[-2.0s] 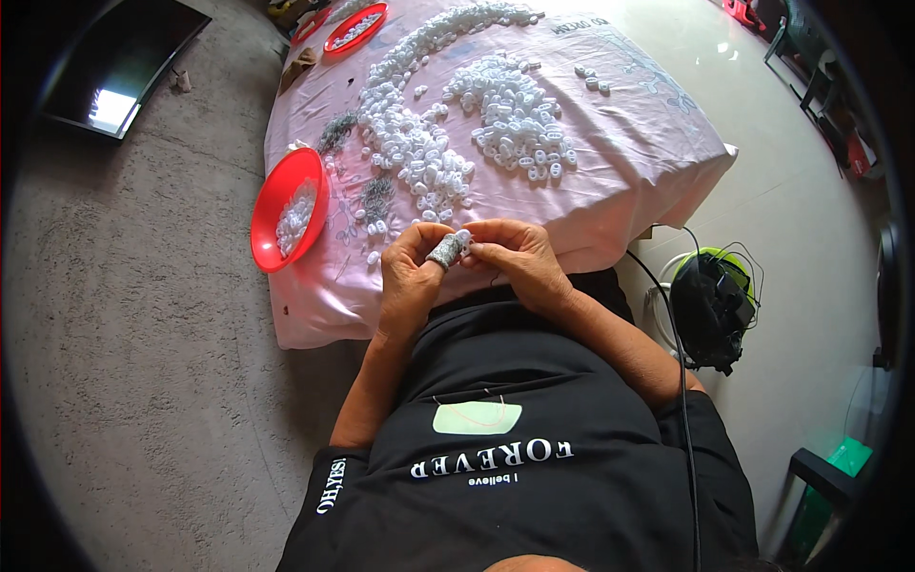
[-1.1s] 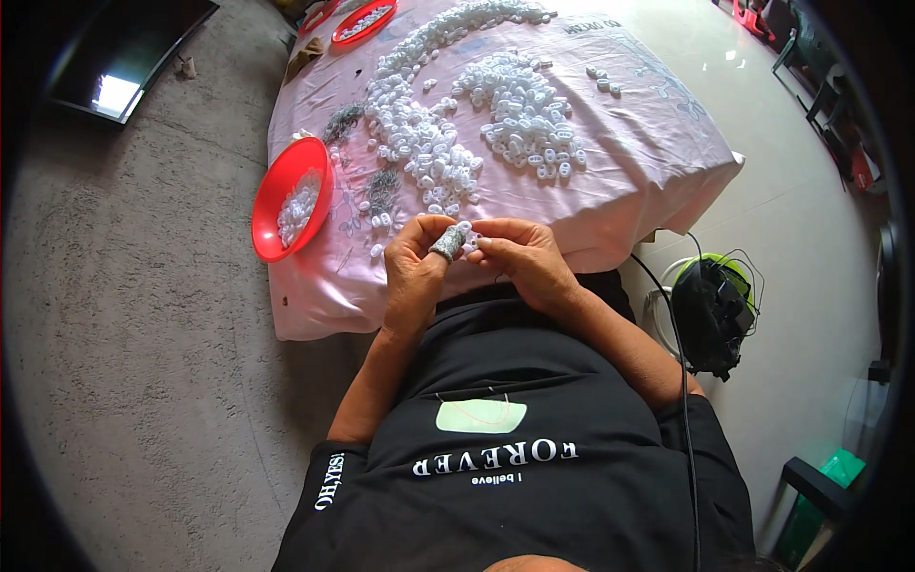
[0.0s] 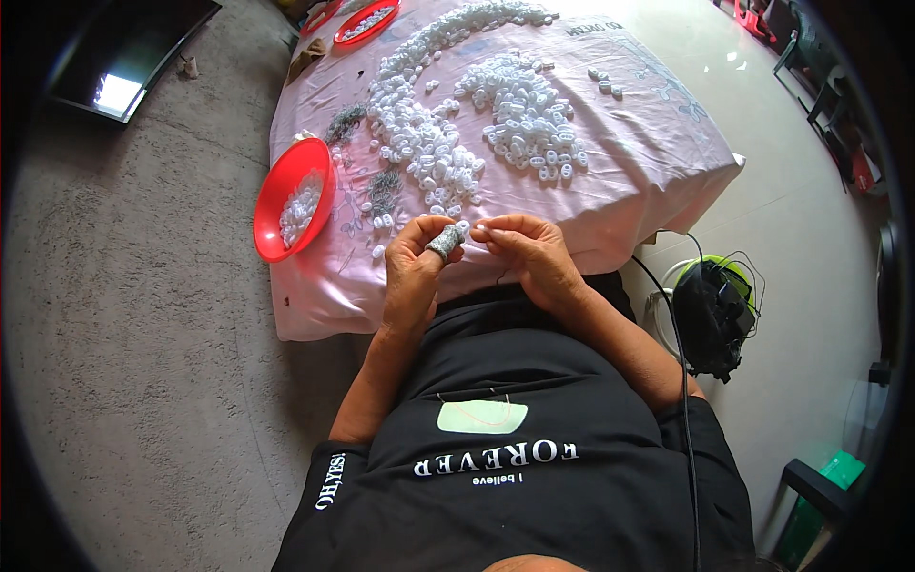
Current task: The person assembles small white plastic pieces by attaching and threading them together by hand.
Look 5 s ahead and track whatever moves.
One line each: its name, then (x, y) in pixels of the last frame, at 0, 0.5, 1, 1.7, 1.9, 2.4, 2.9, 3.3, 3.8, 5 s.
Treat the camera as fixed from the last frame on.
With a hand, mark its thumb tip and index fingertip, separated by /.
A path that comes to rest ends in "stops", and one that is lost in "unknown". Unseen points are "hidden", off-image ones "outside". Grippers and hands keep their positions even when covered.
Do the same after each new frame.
left hand: (448, 241)/(452, 223) (449, 240)/(454, 222) (450, 240)/(455, 221) (453, 241)/(458, 224) (457, 242)/(459, 225) (454, 251)/(462, 225) (456, 246)/(462, 224) (453, 244)/(460, 223) (456, 245)/(465, 227) (467, 244)/(470, 239)
right hand: (497, 232)/(488, 225) (494, 235)/(483, 221) (492, 232)/(479, 221) (491, 235)/(481, 231) (488, 236)/(478, 234) (483, 238)/(474, 238) (483, 238)/(477, 241) (483, 238)/(471, 230) (480, 240)/(475, 241) (482, 233)/(478, 237)

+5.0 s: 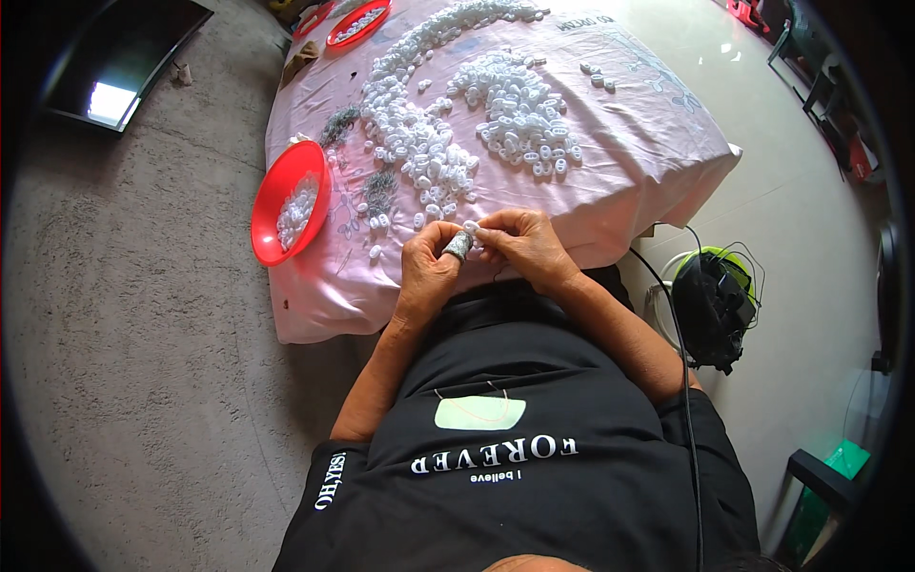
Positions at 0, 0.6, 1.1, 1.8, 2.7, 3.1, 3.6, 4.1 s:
small white plastic piece assembly with metal pin: (472, 229) (474, 224) (472, 228) (491, 217) (483, 208) stops
left hand: (463, 242)/(466, 237) (466, 242)/(472, 231) (465, 243)/(470, 236) (341, 264)/(341, 249) (437, 233)/(438, 224) (450, 227)/(454, 216) (453, 225)/(457, 214) unknown
right hand: (478, 230)/(474, 234) (481, 227)/(476, 228) (479, 232)/(475, 232) (500, 220)/(499, 214) (488, 207)/(486, 205) stops

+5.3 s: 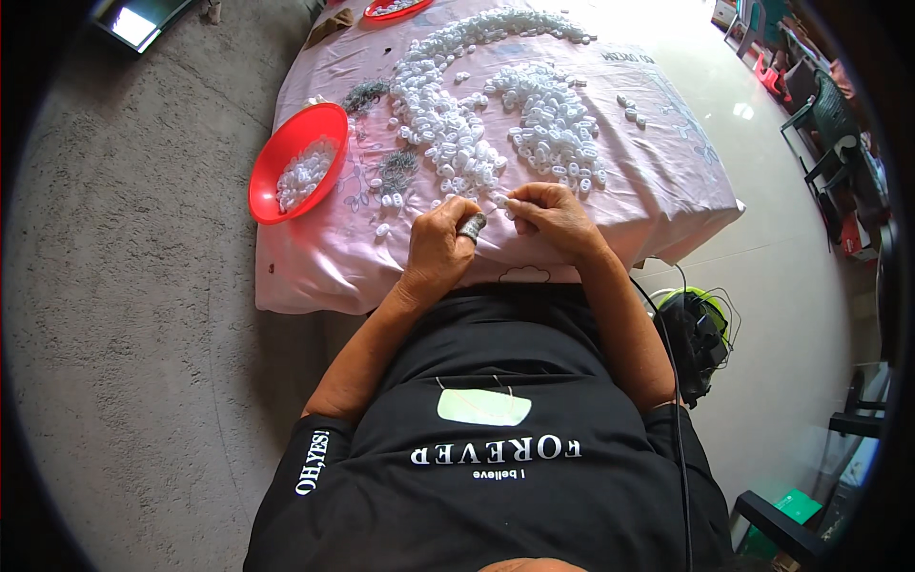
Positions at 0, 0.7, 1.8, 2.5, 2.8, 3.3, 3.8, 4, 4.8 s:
left hand: (473, 220)/(475, 214) (479, 223)/(481, 216) (474, 221)/(483, 208) (489, 221)/(497, 213) (487, 224)/(499, 216) (484, 222)/(488, 214) (488, 223)/(494, 213) stops
right hand: (507, 202)/(502, 206) (510, 203)/(503, 205) (513, 197)/(508, 201) (513, 198)/(507, 198) (510, 202)/(503, 200) (514, 197)/(507, 199) (516, 199)/(508, 199) (519, 197)/(511, 198) (527, 194)/(520, 196)

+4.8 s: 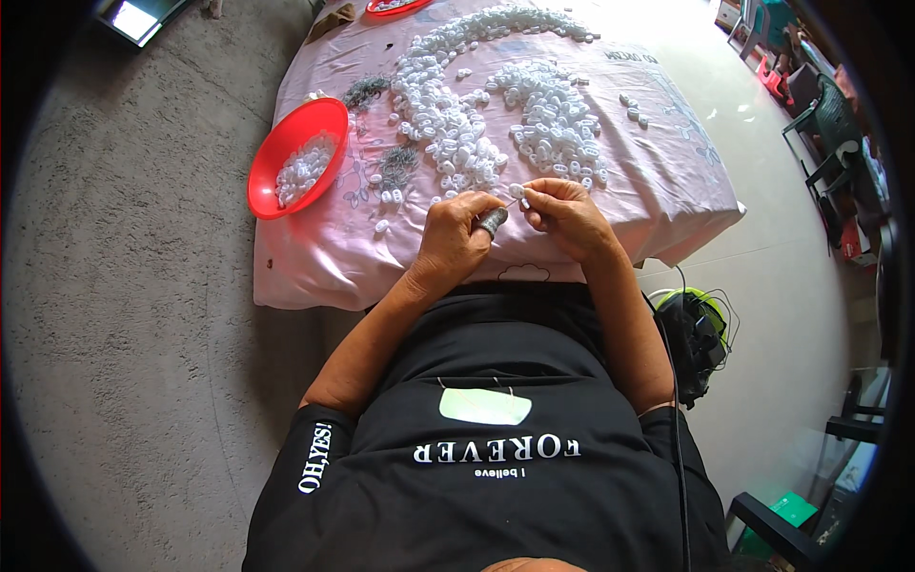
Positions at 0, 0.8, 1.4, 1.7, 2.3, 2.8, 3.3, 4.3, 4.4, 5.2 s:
small white plastic piece assembly with metal pin: (518, 193) (517, 194) (515, 192) (516, 188) (514, 185) (510, 186) (508, 188) (504, 204) (504, 203) (503, 210)
left hand: (487, 218)/(500, 207) (474, 215)/(503, 198) (472, 212)/(498, 197) (474, 216)/(480, 206) (505, 205)/(514, 195) (498, 201)/(509, 197) (502, 202)/(506, 203) (470, 221)/(466, 218) (471, 223)/(467, 219) (484, 217)/(481, 216)
right hand: (528, 192)/(520, 195) (529, 193)/(520, 196) (526, 190)/(518, 193) (525, 187)/(517, 190) (524, 185)/(515, 185) (518, 188)/(510, 189) (514, 191)/(508, 196) (507, 199)/(513, 203) (508, 199)/(514, 202) (513, 210)/(507, 194)

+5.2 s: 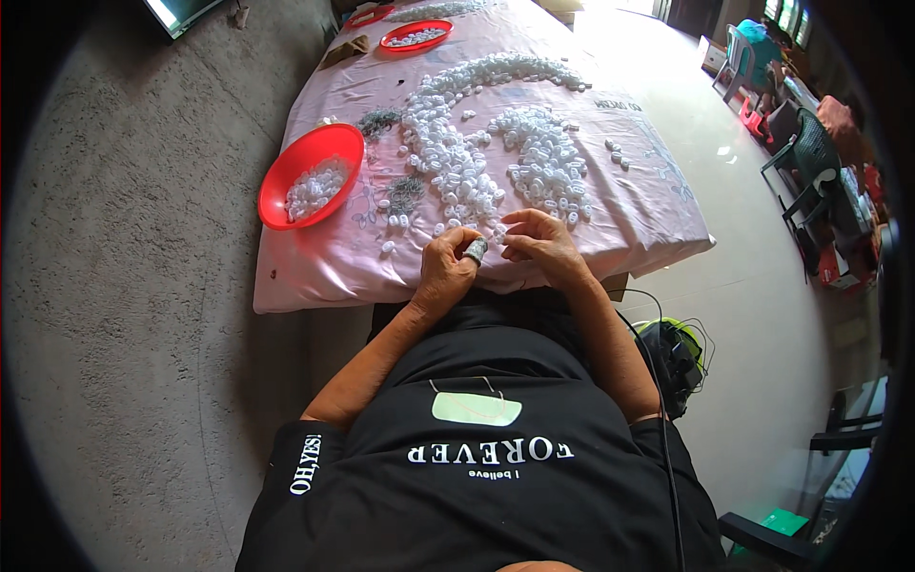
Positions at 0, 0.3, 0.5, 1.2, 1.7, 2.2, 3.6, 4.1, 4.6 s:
left hand: (482, 244)/(479, 243) (487, 250)/(488, 247) (489, 252)/(494, 249) (487, 256)/(492, 253) (482, 259)/(485, 256) (485, 260)/(488, 260) (483, 262)/(488, 261) (487, 263)/(487, 262) (491, 265)/(490, 262)
right hand: (508, 239)/(503, 225) (505, 245)/(500, 231) (502, 246)/(496, 234) (505, 248)/(503, 240) (509, 252)/(501, 242) (509, 251)/(504, 244) (506, 256)/(498, 246) stops

